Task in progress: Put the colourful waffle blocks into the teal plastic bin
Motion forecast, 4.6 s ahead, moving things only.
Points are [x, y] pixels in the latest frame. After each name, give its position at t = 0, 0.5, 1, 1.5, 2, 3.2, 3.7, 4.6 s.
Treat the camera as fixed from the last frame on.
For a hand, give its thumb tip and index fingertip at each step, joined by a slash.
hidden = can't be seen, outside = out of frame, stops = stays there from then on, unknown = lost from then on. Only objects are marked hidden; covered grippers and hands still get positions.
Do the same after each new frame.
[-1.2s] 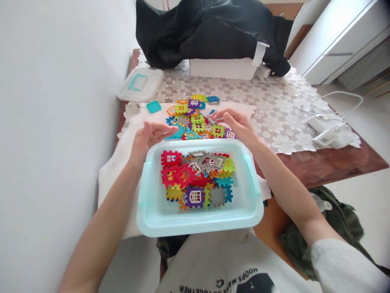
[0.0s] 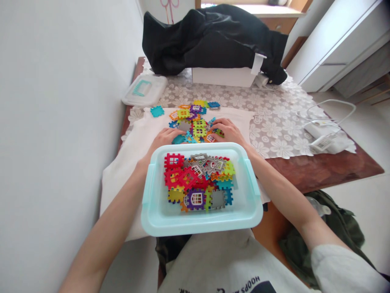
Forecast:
teal and green waffle blocks: [179, 139] [179, 134] [199, 135] [197, 136] [196, 133] [179, 133] stops
green and blue window waffle blocks: [216, 132] [216, 132] [217, 125] [217, 127] [220, 125] [218, 126] [218, 126] [218, 123]
left hand: [185, 143]/[185, 136] [185, 139]/[183, 129] [207, 140]/[208, 134] [200, 139]/[203, 137] [200, 139]/[200, 130] [186, 139]/[180, 129] [186, 138]/[177, 128] [185, 140]/[173, 132]
right hand: [211, 135]/[209, 132] [209, 139]/[212, 130] [214, 128]/[211, 118] [214, 130]/[208, 124] [214, 131]/[216, 120] [213, 132]/[216, 128] [214, 132]/[217, 128] [215, 127]/[218, 124]

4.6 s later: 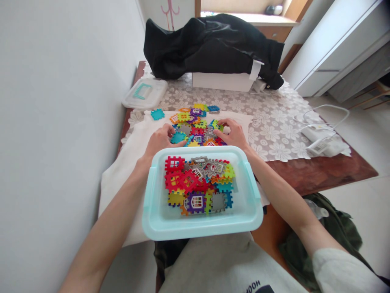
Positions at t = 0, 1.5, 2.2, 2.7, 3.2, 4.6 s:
teal and green waffle blocks: [178, 138] [183, 194] [207, 198] stops
green and blue window waffle blocks: [218, 126] [224, 199] stops
left hand: [186, 142]/[173, 135] [166, 135]/[172, 156] [186, 144]/[185, 131] [186, 145]/[189, 138] [186, 144]/[188, 139] [184, 148]/[186, 141]
right hand: [215, 131]/[218, 127] [236, 121]/[219, 135] [209, 139]/[208, 135] [208, 147]/[206, 133] [214, 136]/[211, 131] [214, 138]/[216, 134]

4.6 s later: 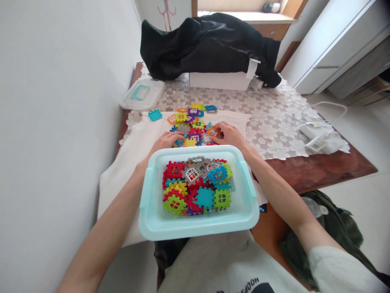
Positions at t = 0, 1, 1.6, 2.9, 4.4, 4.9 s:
orange and blue window waffle blocks: [213, 131] [213, 129] [218, 134] [223, 198] stops
red and yellow waffle blocks: [190, 143] [190, 143] [190, 143] [185, 142] [181, 139] [180, 140]
left hand: [182, 148]/[184, 142] [183, 149]/[185, 141] [183, 150]/[187, 139] [185, 147]/[186, 142] [181, 142]/[183, 134] [180, 142]/[182, 133]
right hand: [211, 138]/[214, 134] [211, 137]/[213, 132] [228, 144]/[220, 137] [205, 146]/[201, 133] stops

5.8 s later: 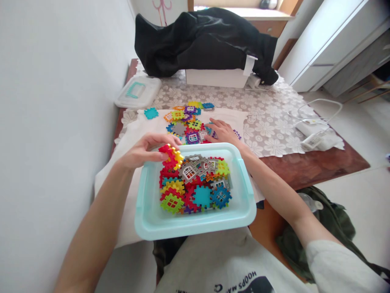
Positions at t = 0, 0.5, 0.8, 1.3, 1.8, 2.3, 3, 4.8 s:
red and yellow waffle blocks: [172, 157] [171, 159] [173, 174] stops
left hand: [165, 160]/[172, 152] [171, 160]/[178, 153] [160, 122]/[174, 133] [180, 148]/[183, 138] [178, 142]/[180, 137] [178, 142]/[177, 135] [180, 145]/[182, 139] [175, 131]/[175, 133]
right hand: [205, 136]/[204, 126] [203, 140]/[204, 128] [204, 141]/[204, 131] [208, 138]/[207, 137] [203, 146]/[205, 140] [202, 146]/[201, 139] [202, 150]/[194, 147] [205, 138]/[202, 126]

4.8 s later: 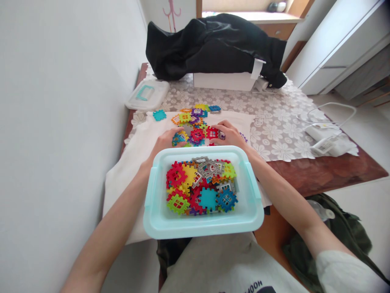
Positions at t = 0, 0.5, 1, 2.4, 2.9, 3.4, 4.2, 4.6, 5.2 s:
blue and yellow window waffle blocks: [179, 138] [176, 136] [173, 133] [195, 194] stops
red window waffle blocks: [213, 133] [214, 132] [217, 124] [211, 204] stops
green and blue window waffle blocks: hidden hidden hidden [185, 144] [179, 139] [182, 141] [180, 141] [173, 133] [161, 137]
red and purple window waffle blocks: hidden hidden hidden [198, 136] [203, 141] [203, 141] [207, 140] [213, 132] [228, 136]
purple and red window waffle blocks: [243, 137] [243, 137] [243, 137] [243, 137] [243, 137] [243, 137] [243, 137] [243, 137] [233, 137]
right hand: [211, 140]/[209, 128] [211, 139]/[209, 128] [213, 131]/[213, 120] [210, 140]/[208, 131] [201, 153]/[199, 140] [202, 151]/[196, 140] [205, 150]/[201, 136] [206, 139]/[206, 126] [238, 142]/[216, 120]

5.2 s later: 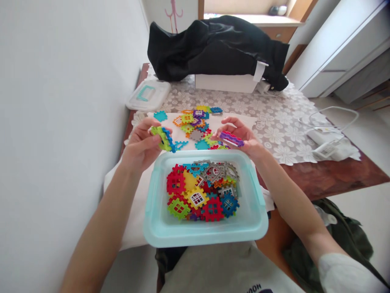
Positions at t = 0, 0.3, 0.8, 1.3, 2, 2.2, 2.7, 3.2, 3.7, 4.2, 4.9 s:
green and blue window waffle blocks: [163, 138] [191, 167] [179, 187] [179, 187] [179, 187] [179, 187] [179, 187] [179, 187] [179, 187] hidden hidden
red and purple window waffle blocks: [232, 139] [224, 169] [209, 178] stops
light blue and green waffle blocks: hidden hidden [182, 145] [181, 146] [184, 145] [183, 145] [178, 145] [175, 143] [160, 133] [175, 190] [175, 190]
purple and red window waffle blocks: [234, 139] [233, 140] [230, 140] [230, 141] [224, 137] [222, 138] [226, 136] [229, 131] [236, 137] [231, 173] [231, 173]
left hand: [161, 134]/[165, 122] [182, 160]/[193, 143] [183, 152]/[187, 139] [182, 154]/[187, 143] [185, 151]/[190, 143] [188, 149]/[189, 142] [179, 150]/[182, 139] [183, 147]/[181, 140] [157, 137]/[160, 126] [155, 127]/[168, 130] [190, 138]/[186, 127]
right hand: [243, 147]/[219, 122] [257, 162]/[222, 147] [225, 146]/[224, 136] [225, 149]/[220, 136] [221, 144]/[216, 136] [219, 144]/[214, 136] [224, 139]/[219, 134] [223, 134]/[220, 128] [243, 141]/[233, 127] [236, 138]/[213, 131] [215, 144]/[211, 137]

